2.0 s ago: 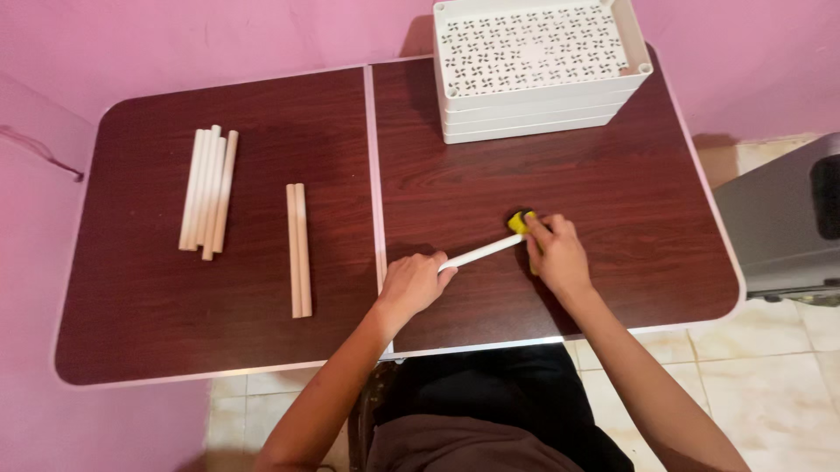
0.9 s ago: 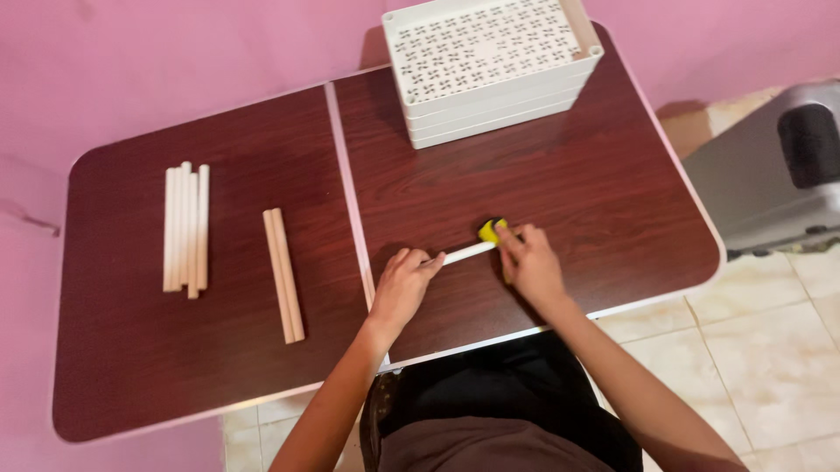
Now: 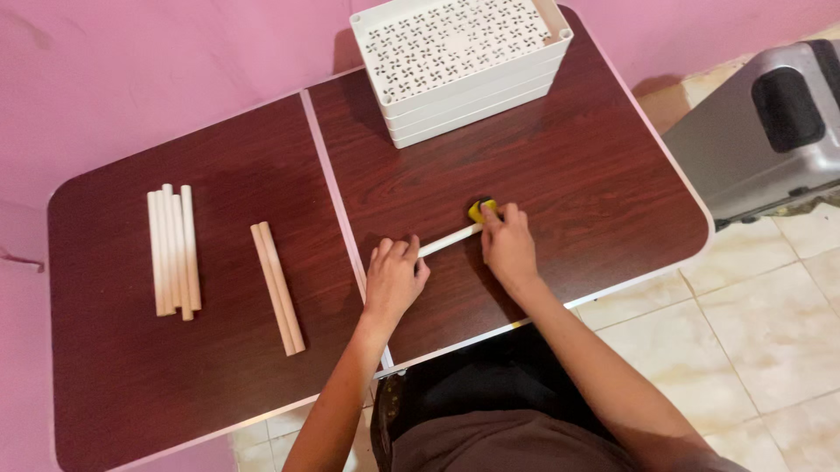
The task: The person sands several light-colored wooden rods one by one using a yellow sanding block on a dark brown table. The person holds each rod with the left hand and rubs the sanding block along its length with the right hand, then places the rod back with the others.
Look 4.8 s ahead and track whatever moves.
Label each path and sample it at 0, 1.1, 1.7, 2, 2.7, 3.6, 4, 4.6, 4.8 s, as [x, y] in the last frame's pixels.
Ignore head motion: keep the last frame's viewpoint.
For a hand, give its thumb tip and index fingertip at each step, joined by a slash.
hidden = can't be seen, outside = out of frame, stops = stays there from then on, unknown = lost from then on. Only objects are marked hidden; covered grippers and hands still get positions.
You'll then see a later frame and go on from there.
yellow and black sanding pad: [484, 214] [504, 213] [511, 199] [452, 235] [401, 250] [366, 242] [363, 238] [364, 243] [378, 248]
light-colored rod: [438, 244] [457, 243] [469, 236] [475, 218] [412, 241] [217, 251] [206, 233] stops
left hand: [421, 259]/[417, 238] [426, 260]/[430, 259] [448, 260]/[444, 255] [448, 253]/[447, 251] [387, 293]/[405, 294] [219, 278]/[205, 269] [203, 265]/[202, 259] [277, 296]/[273, 295] [273, 295]/[270, 296]
right hand: [486, 226]/[482, 204] [508, 227]/[503, 204] [516, 211]/[510, 189] [465, 252]/[452, 229] [421, 258]/[399, 249] [377, 248]/[360, 233] [376, 246]/[359, 230] [375, 249]/[359, 232] [389, 252]/[374, 236]

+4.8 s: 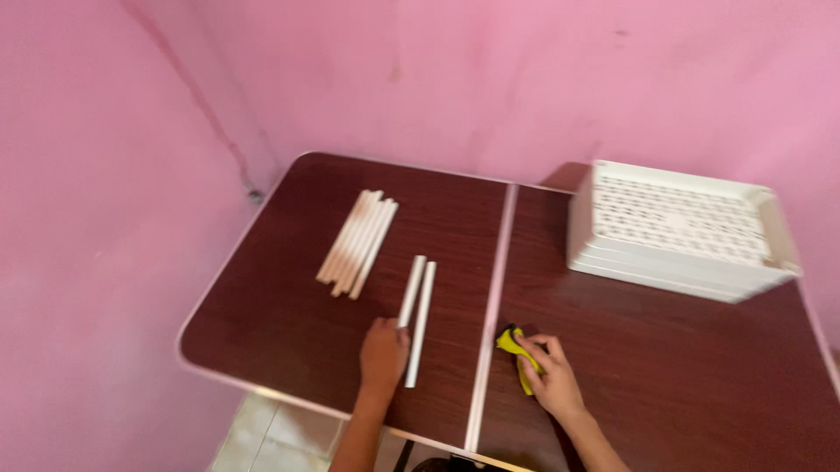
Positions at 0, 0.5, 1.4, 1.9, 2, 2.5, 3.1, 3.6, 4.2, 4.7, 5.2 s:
yellow and black sanding pad: [514, 349] [618, 387] [662, 412] [596, 390] [600, 378] [655, 359] [646, 337] [621, 347] [600, 352] [647, 341] [630, 343]
light-colored rod: [406, 311] [512, 313] [608, 364] [605, 337] [605, 337] [605, 353] [598, 353] [600, 350] [602, 354] stops
left hand: [402, 329]/[397, 327] [497, 344]/[497, 327] [586, 378]/[592, 363] [585, 361]/[587, 346] [584, 362]/[587, 348] [582, 373]/[586, 357] [580, 370]/[579, 357] [579, 370]/[577, 358] [577, 373]/[575, 361] [584, 375]/[584, 365] [576, 382]/[580, 367]
right hand: [522, 359]/[518, 337] [620, 402]/[625, 377] [662, 423]/[677, 402] [598, 412]/[595, 389] [605, 394]/[604, 381] [657, 378]/[663, 355] [647, 347]/[656, 328] [625, 356]/[629, 337] [599, 366]/[604, 344] [646, 354]/[657, 333] [633, 361]/[637, 338]

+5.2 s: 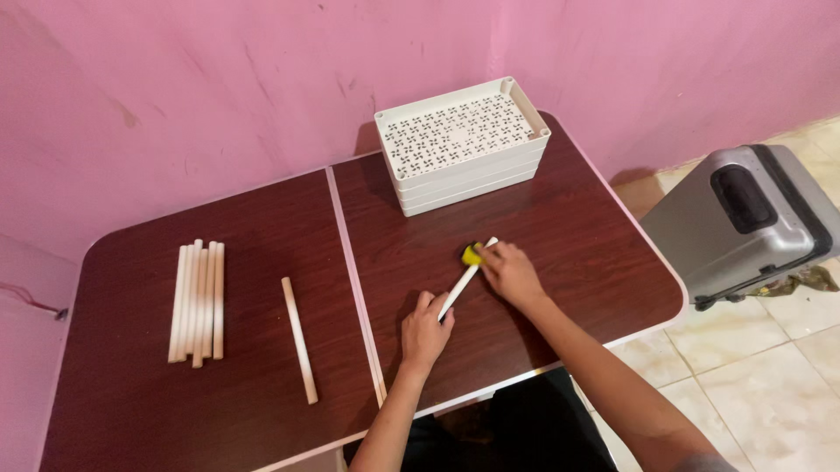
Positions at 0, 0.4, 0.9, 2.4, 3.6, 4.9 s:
yellow and black sanding pad: [475, 256] [456, 285] [483, 256] [457, 287] [450, 291] [446, 292]
right hand: [485, 268]/[477, 248] [464, 300]/[460, 279] [487, 267]/[489, 246] [465, 297]/[463, 278] [460, 303]/[458, 282] [454, 306]/[452, 286]

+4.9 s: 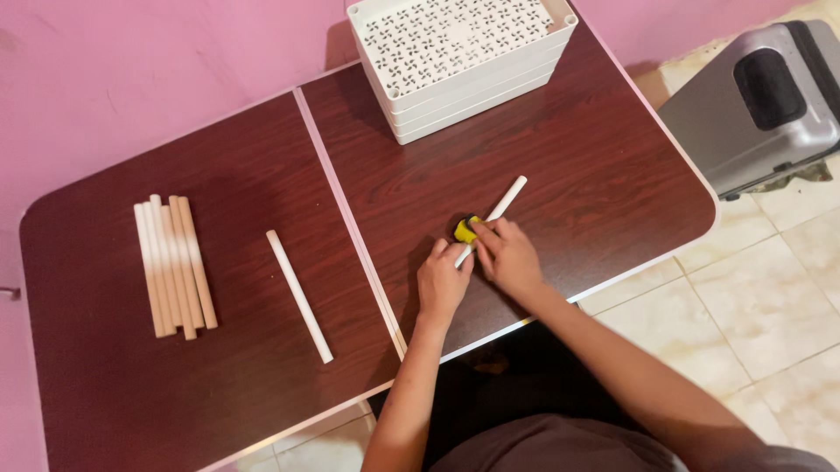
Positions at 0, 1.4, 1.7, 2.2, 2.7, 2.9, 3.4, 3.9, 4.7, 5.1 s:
yellow and black sanding pad: [469, 231] [504, 194] [514, 192] [498, 209] [498, 195] [482, 219] [478, 224] [504, 187] [483, 220] [514, 184]
right hand: [478, 245]/[474, 223] [519, 209]/[514, 203] [517, 201]/[520, 181] [512, 226]/[502, 205] [509, 211]/[497, 188] [491, 231]/[481, 212] [492, 240]/[484, 216] [512, 202]/[505, 180] [494, 231]/[487, 209] [520, 190]/[518, 173]

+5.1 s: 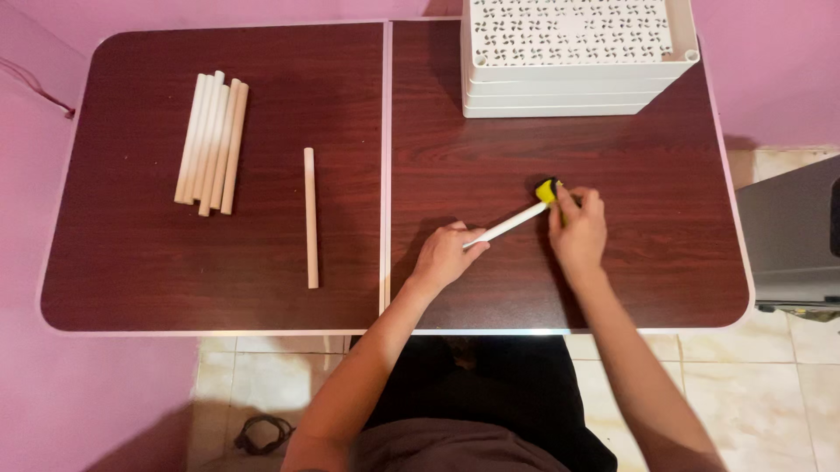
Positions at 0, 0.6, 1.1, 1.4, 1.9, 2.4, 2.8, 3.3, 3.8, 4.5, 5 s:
yellow and black sanding pad: [550, 194] [562, 190] [532, 206] [535, 203] [555, 200] [557, 198] [524, 211] [503, 217] [521, 207] [495, 221] [545, 198]
right hand: [553, 203]/[559, 185] [563, 200]/[571, 181] [537, 220]/[543, 198] [535, 222]/[542, 197] [554, 215]/[563, 192] [558, 210]/[567, 189] [532, 227]/[537, 203] [507, 234]/[511, 211] [522, 222]/[529, 200] [498, 238]/[503, 216] [547, 210]/[554, 190]

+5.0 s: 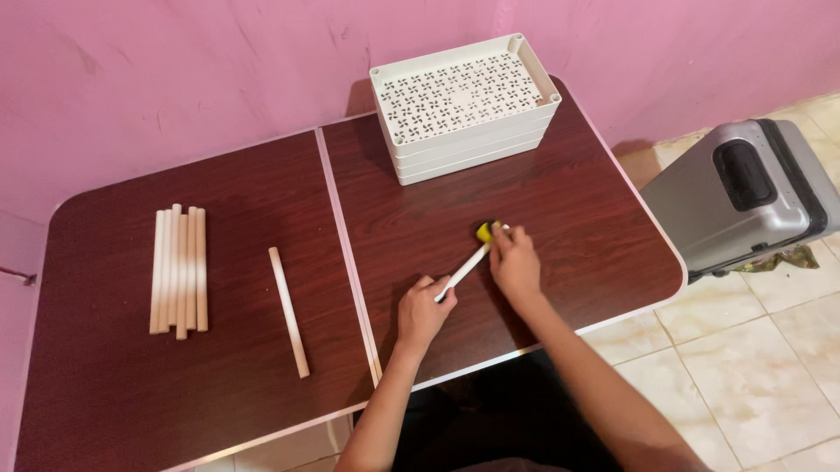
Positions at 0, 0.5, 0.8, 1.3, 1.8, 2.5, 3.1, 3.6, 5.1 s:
yellow and black sanding pad: [488, 233] [493, 231] [463, 260] [466, 255] [487, 235] [463, 261] [472, 263] [494, 247] [454, 275]
right hand: [494, 243]/[494, 225] [498, 239]/[497, 221] [472, 271]/[470, 252] [476, 267]/[474, 246] [492, 248]/[491, 228] [472, 274]/[470, 251] [478, 272]/[476, 252] [500, 256]/[500, 236] [462, 290]/[458, 269]

